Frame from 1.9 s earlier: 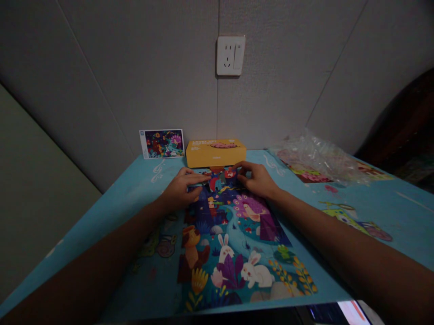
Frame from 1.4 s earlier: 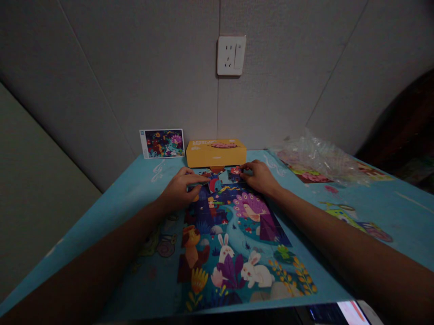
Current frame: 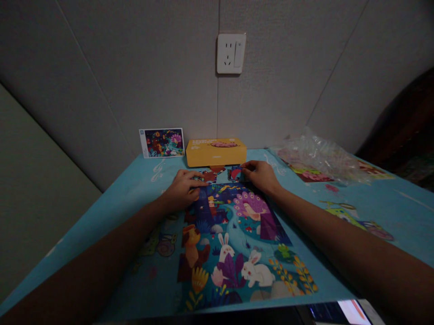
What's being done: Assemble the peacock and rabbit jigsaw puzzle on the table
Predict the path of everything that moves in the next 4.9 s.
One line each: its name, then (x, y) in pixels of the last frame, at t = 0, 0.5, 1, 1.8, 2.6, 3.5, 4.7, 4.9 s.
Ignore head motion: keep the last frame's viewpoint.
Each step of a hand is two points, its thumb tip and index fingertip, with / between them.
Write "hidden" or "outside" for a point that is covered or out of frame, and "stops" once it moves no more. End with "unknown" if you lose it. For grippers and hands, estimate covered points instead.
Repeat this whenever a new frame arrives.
left hand: (197, 189)/(208, 186) (198, 188)/(206, 186) (201, 193)/(208, 184) (202, 189)/(203, 178) (204, 196)/(211, 184) (191, 183)/(196, 179) (185, 179)/(183, 174) (185, 183)/(180, 176)
right hand: (245, 170)/(241, 169) (240, 172)/(237, 169) (233, 181)/(224, 169) (241, 172)/(238, 172) (220, 194)/(215, 185) (238, 172)/(233, 172) stops

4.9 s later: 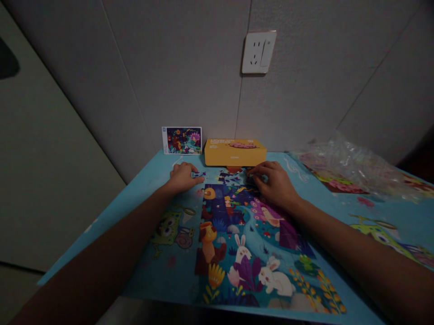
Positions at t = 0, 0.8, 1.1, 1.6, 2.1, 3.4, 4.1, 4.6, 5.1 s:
light blue leaf-patterned puzzle piece: (198, 175) (211, 194) (211, 198) (205, 182) (207, 216) (187, 289) stops
left hand: (202, 180)/(197, 173) (209, 187)/(209, 186) (209, 193)/(207, 192) (204, 182)/(206, 176) (206, 212)/(209, 207) (191, 277)/(183, 263) (193, 279)/(181, 258) (190, 278)/(177, 259) (197, 288)/(192, 281)
right hand: (256, 176)/(249, 175) (256, 176)/(250, 175) (256, 176)/(250, 176) (256, 176)/(250, 176) (256, 177)/(250, 177) (252, 180)/(246, 180) (251, 180)/(245, 179) (252, 179)/(246, 179) (281, 160)/(274, 158)

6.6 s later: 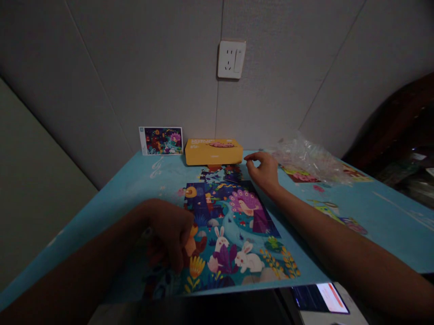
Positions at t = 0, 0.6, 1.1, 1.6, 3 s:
left hand: (172, 286)/(166, 265) (165, 284)/(168, 264) (174, 271)/(173, 270) (175, 272)/(174, 266) (174, 264)/(180, 264)
right hand: (250, 161)/(245, 160) (246, 165)/(241, 165) (242, 167)/(237, 167) (238, 170)/(233, 171) (237, 171)/(232, 171)

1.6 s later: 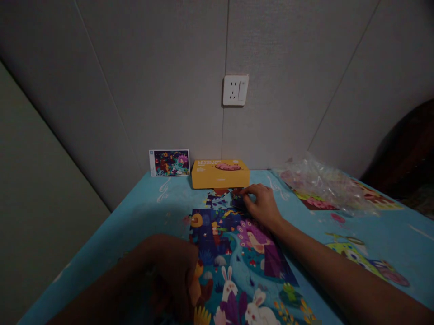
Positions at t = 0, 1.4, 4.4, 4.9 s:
left hand: (177, 324)/(177, 317) (177, 315)/(184, 314) (194, 198)/(191, 208) (189, 194)/(187, 204)

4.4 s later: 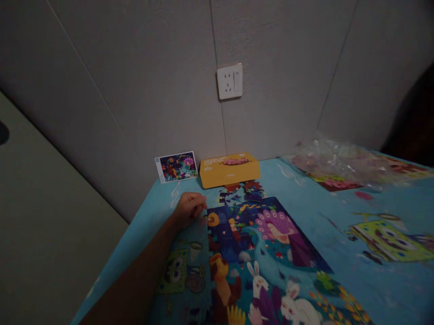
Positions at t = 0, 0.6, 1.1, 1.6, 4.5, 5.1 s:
left hand: (207, 197)/(205, 208) (201, 194)/(200, 204) (199, 193)/(201, 195) (206, 203)/(206, 214) outside outside/(330, 284)

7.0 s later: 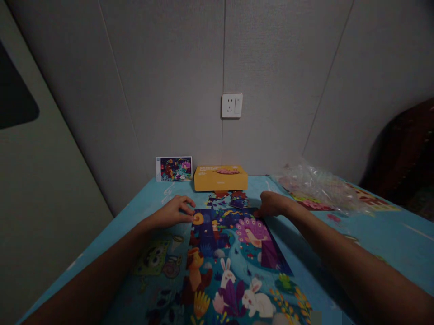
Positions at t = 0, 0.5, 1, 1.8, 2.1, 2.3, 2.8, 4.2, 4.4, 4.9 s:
dark navy puzzle piece: hidden hidden hidden hidden (240, 199) (237, 197) (220, 199) (205, 196) (205, 197) (212, 198)
left hand: (194, 220)/(192, 219) (194, 222)/(197, 217) (194, 227)/(194, 220) (197, 226)/(198, 217) (197, 219)/(197, 213) (187, 193)/(187, 199) (200, 202)/(200, 188) (195, 195)/(197, 190) (196, 196)/(198, 190) (200, 199)/(204, 196)
right hand: (255, 217)/(263, 212) (255, 216)/(263, 212) (255, 215)/(262, 209) (256, 211)/(260, 212) (249, 200)/(248, 196) (235, 202)/(238, 194) (228, 198)/(225, 191) (220, 208)/(218, 201) (221, 209)/(218, 201) (223, 201)/(221, 205)

